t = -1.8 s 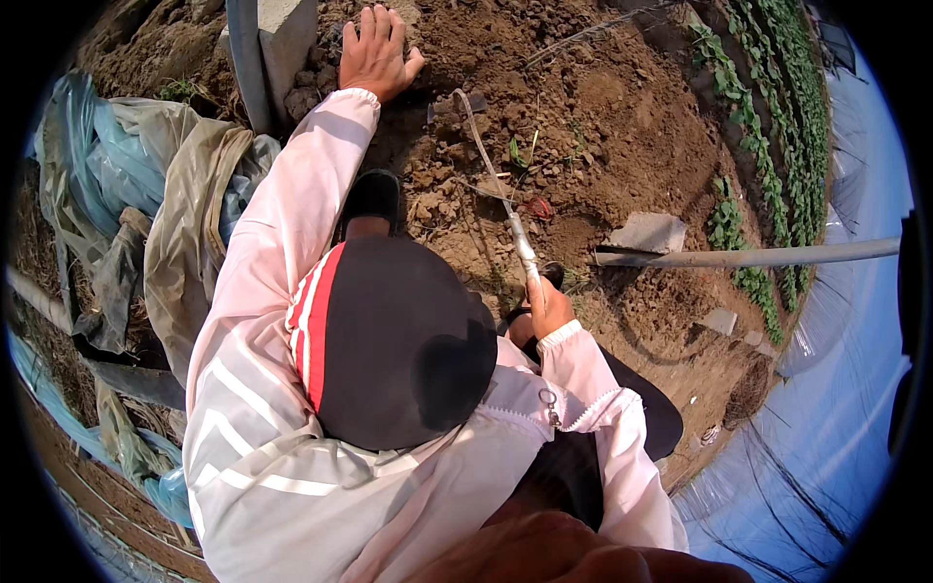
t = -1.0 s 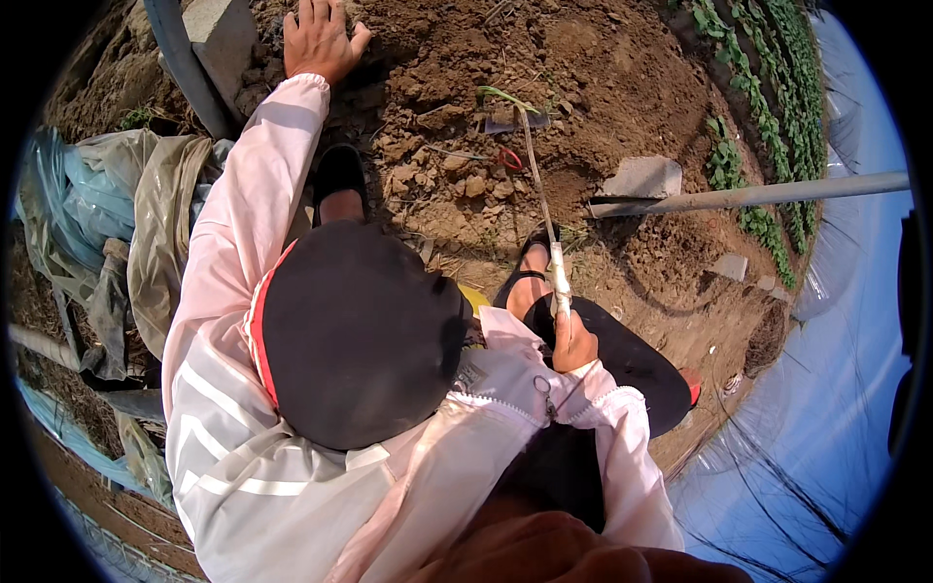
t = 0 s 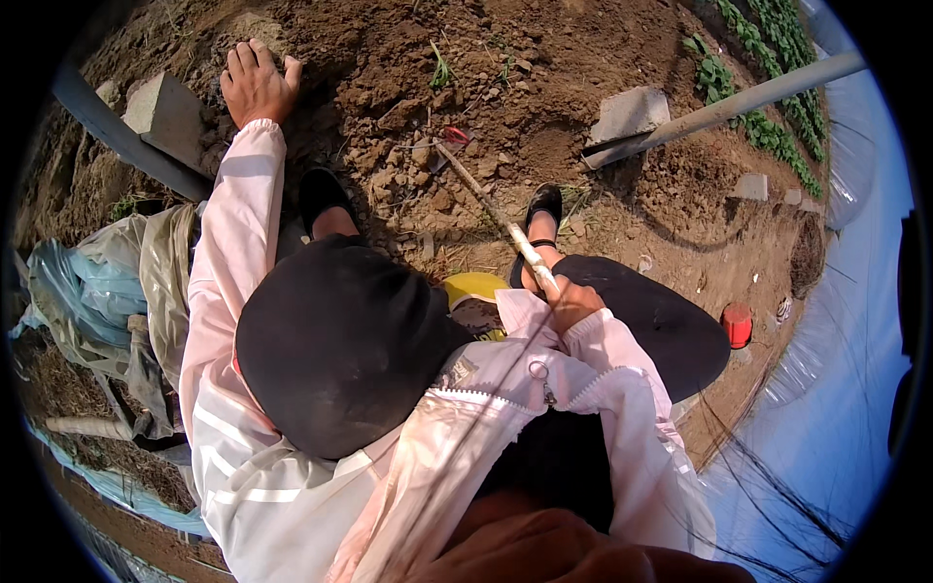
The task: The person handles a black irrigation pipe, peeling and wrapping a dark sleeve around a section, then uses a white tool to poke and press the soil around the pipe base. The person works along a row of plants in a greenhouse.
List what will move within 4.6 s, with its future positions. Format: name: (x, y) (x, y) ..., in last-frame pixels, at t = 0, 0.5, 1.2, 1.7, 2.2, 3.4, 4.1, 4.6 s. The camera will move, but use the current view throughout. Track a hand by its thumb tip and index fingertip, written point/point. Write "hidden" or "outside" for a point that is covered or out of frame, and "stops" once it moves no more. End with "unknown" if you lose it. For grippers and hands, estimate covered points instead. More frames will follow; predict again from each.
small hand hoe with white handle: (513, 233) (567, 83) (511, 37) outside (505, 69) outside (318, 39) (364, 38)
left hand: (286, 57)/(253, 42) (287, 54)/(254, 37) (287, 55)/(255, 37) (283, 62)/(251, 42) (281, 62)/(248, 43) (290, 61)/(252, 44) (276, 63)/(243, 47) (237, 21)/(221, 25)
right hand: (552, 287)/(559, 295) (566, 116)/(566, 129) (512, 74)/(514, 88) outside/(489, 8) (518, 116)/(520, 129) outside (366, 71)/(382, 93) (415, 68)/(437, 85)

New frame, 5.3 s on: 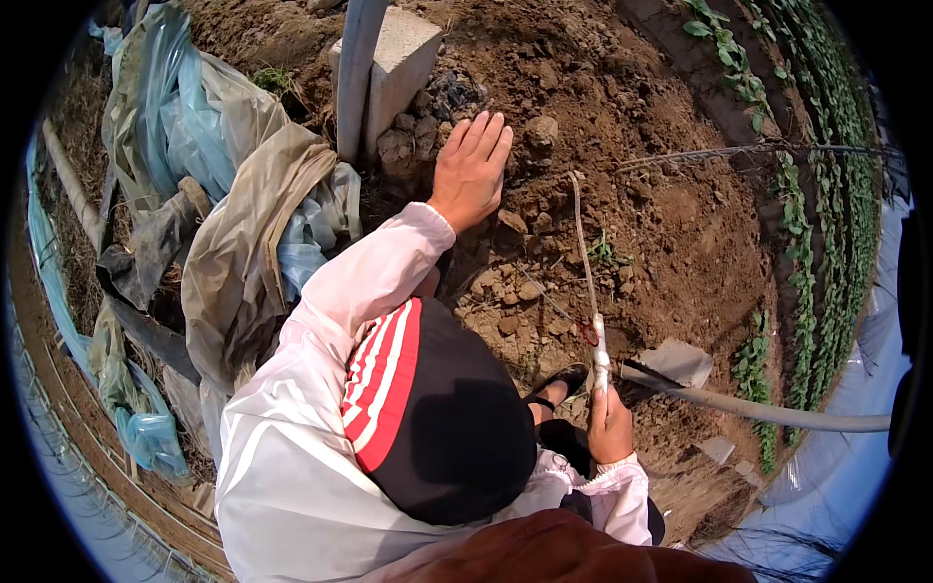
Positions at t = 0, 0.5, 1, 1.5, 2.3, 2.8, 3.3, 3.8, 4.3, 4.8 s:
small hand hoe with white handle: (598, 318) (598, 317) (595, 315) (588, 323) (588, 357) (585, 248) (589, 243) (595, 250) (587, 250) (575, 239)
crumpled black plastic sheet: (455, 93) (473, 115) (434, 138) (413, 160) (477, 122) (448, 162) (466, 170) (500, 87) (450, 141) (433, 139)
left hand: (494, 157)/(508, 123) (451, 114)/(468, 103) (403, 131)/(416, 124) (403, 179)/(412, 158) (461, 102)/(471, 94) (436, 179)/(446, 169) (428, 178)/(448, 161) (476, 47)/(498, 48) (482, 108)/(440, 78) (438, 130)/(424, 115)
right hand: (598, 391)/(595, 398) (603, 390)/(599, 397) (597, 381)/(589, 392) (588, 379)/(581, 389) (585, 371)/(580, 381) (583, 365)/(577, 368) (573, 363)/(567, 359) (577, 364)/(573, 361) (566, 367)/(561, 365) (565, 361)/(560, 361)

